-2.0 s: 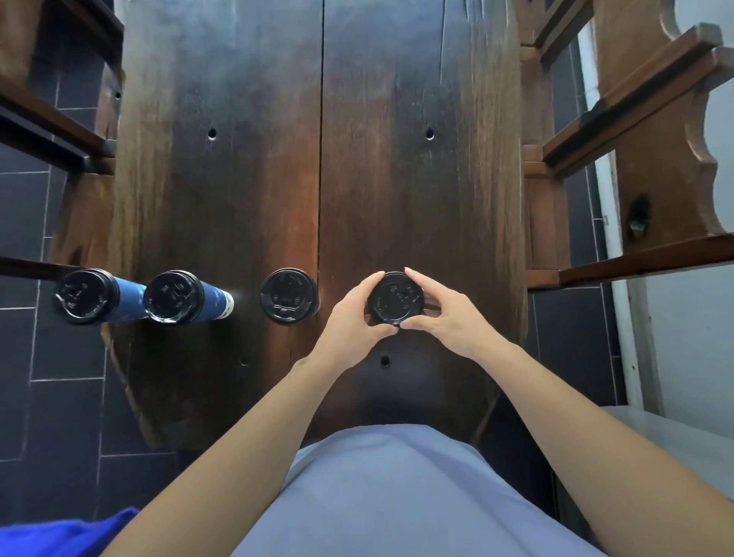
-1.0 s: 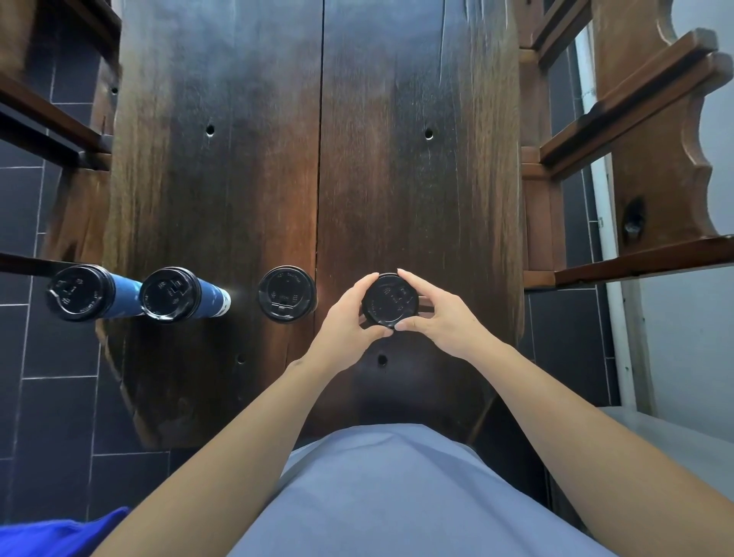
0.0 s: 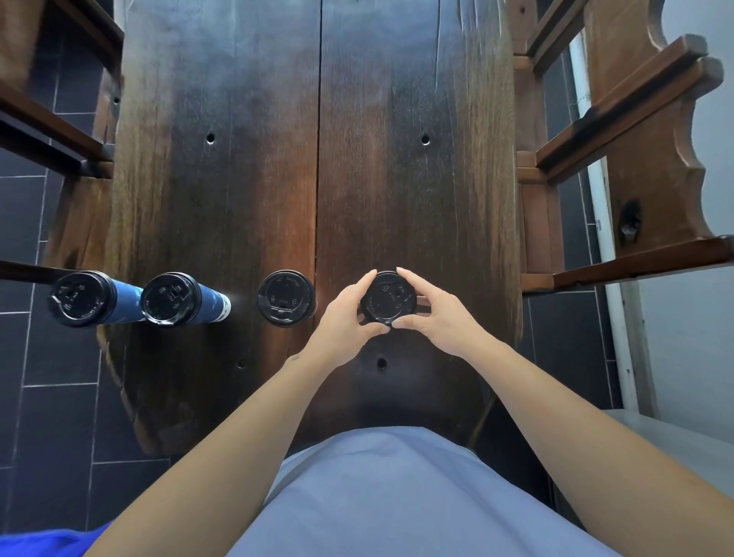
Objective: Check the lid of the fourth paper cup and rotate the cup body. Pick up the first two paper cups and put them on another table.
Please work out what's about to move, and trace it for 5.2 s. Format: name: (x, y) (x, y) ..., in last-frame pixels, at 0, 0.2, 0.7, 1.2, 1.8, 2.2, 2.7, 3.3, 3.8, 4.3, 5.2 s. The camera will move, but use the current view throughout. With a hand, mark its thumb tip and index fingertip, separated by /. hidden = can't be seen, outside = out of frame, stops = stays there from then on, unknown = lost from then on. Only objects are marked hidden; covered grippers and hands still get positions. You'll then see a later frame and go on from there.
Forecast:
blue paper cup with black lid: (97, 300) (97, 300) (97, 300) (97, 300) (97, 300) (97, 300) (97, 300) (97, 300) (97, 300) (97, 300) (135, 254)
blue paper cup with black lid: (186, 301) (186, 301) (186, 301) (186, 301) (186, 301) (186, 301) (186, 301) (186, 301) (186, 301) (186, 301) (192, 254)
left hand: (385, 325)/(374, 274) (384, 329)/(373, 273) (384, 324)/(368, 264) (385, 317)/(373, 273) (374, 356)/(367, 323) (316, 413)/(303, 383) (131, 529)/(125, 490) (70, 496)/(47, 455) (73, 403)/(28, 361) (98, 336)/(83, 294) (139, 271)/(120, 224)
right hand: (396, 322)/(399, 271) (395, 322)/(399, 271) (395, 317)/(403, 264) (397, 319)/(406, 272) (406, 360)/(413, 322) (350, 422)/(346, 389) (195, 502)/(199, 465) (116, 463)/(125, 428) (133, 380)/(158, 348) (158, 339)/(168, 305) (175, 265)/(189, 222)

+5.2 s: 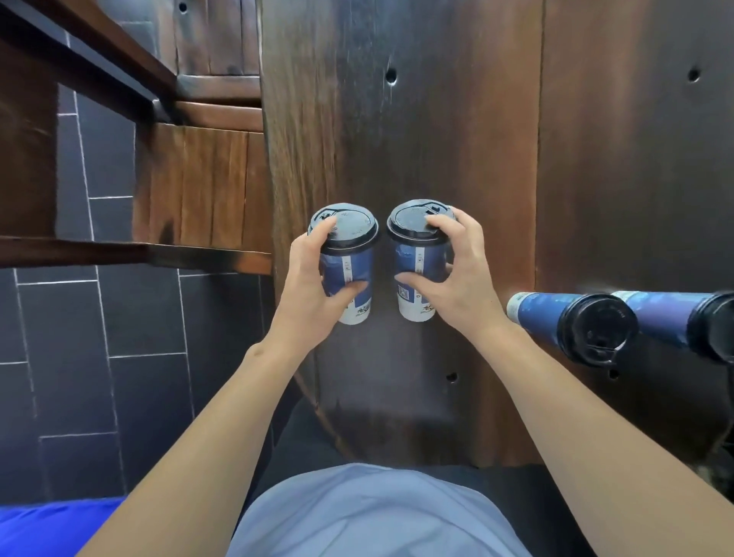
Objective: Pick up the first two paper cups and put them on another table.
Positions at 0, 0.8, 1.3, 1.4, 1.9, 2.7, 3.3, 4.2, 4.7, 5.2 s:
blue paper cup with black lid: (346, 262) (328, 281) (40, 556) outside outside outside outside outside outside outside
blue paper cup with black lid: (419, 260) (423, 275) (175, 447) (88, 502) outside outside outside outside outside outside
left hand: (361, 287)/(333, 224) (356, 293)/(303, 213) outside outside outside outside outside outside outside outside
right hand: (403, 277)/(427, 219) (402, 291)/(453, 204) (110, 555)/(2, 461) outside outside outside outside outside outside outside

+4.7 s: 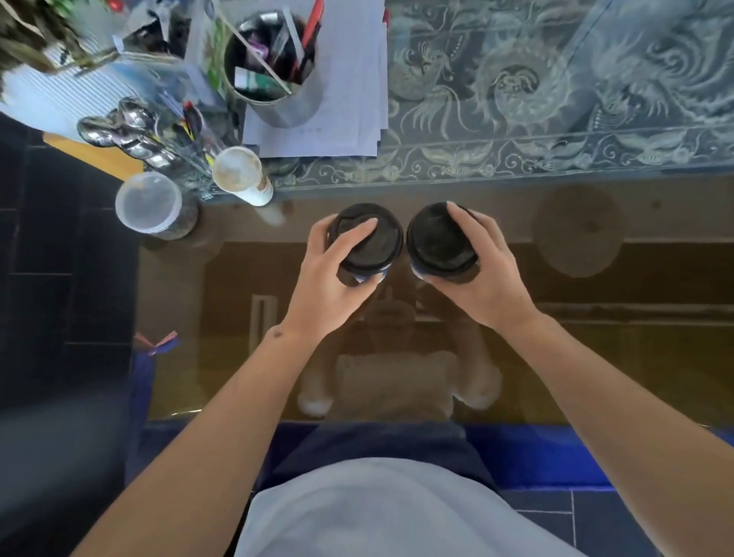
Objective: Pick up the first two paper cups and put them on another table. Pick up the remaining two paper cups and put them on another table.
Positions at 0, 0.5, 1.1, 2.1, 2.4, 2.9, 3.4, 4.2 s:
left hand: (375, 273)/(367, 224) (373, 280)/(368, 233) (376, 293)/(359, 231) outside/(148, 536) outside outside outside outside
right hand: (428, 275)/(450, 209) (440, 280)/(465, 214) (448, 293)/(480, 224) (240, 542)/(213, 488) outside outside outside outside

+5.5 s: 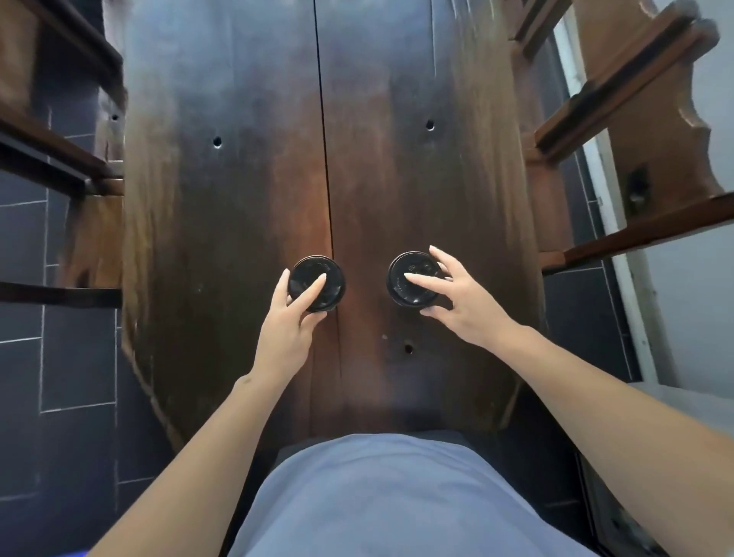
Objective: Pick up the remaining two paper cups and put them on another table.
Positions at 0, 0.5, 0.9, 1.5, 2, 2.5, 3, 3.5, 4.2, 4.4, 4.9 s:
blue paper cup with black lid: (317, 284) (323, 261) (325, 251) (312, 246) (228, 296) outside outside outside outside outside outside
blue paper cup with black lid: (414, 280) (399, 257) (395, 247) (383, 228) (328, 241) (12, 449) outside outside outside outside outside
left hand: (318, 314)/(321, 279) (322, 281)/(321, 238) (332, 261)/(319, 221) (321, 252)/(299, 210) (249, 309)/(193, 263) outside outside outside outside outside outside
right hand: (428, 313)/(409, 278) (404, 281)/(398, 237) (392, 261)/(397, 216) (373, 237)/(384, 185) (328, 265)/(321, 191) (30, 473)/outside outside outside outside outside outside

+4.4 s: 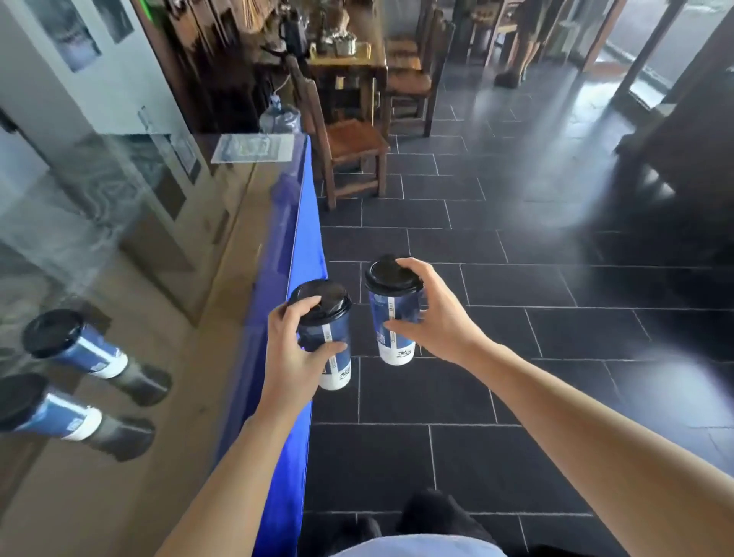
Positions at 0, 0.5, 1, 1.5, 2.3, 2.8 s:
blue paper cup with black lid: (325, 333) (219, 262) (136, 263) (118, 260) (93, 269) (92, 268)
blue paper cup with black lid: (395, 309) (274, 216) (174, 221) (132, 222) (115, 233) (119, 230)
left hand: (342, 346)/(322, 299) (238, 269)/(196, 241) (158, 262)/(106, 252) (145, 261)/(97, 253) (125, 273)/(84, 264) (122, 272)/(78, 263)
right hand: (390, 326)/(397, 262) (276, 231)/(258, 181) (185, 234)/(150, 198) (146, 232)/(106, 207) (133, 243)/(102, 222) (138, 239)/(105, 219)

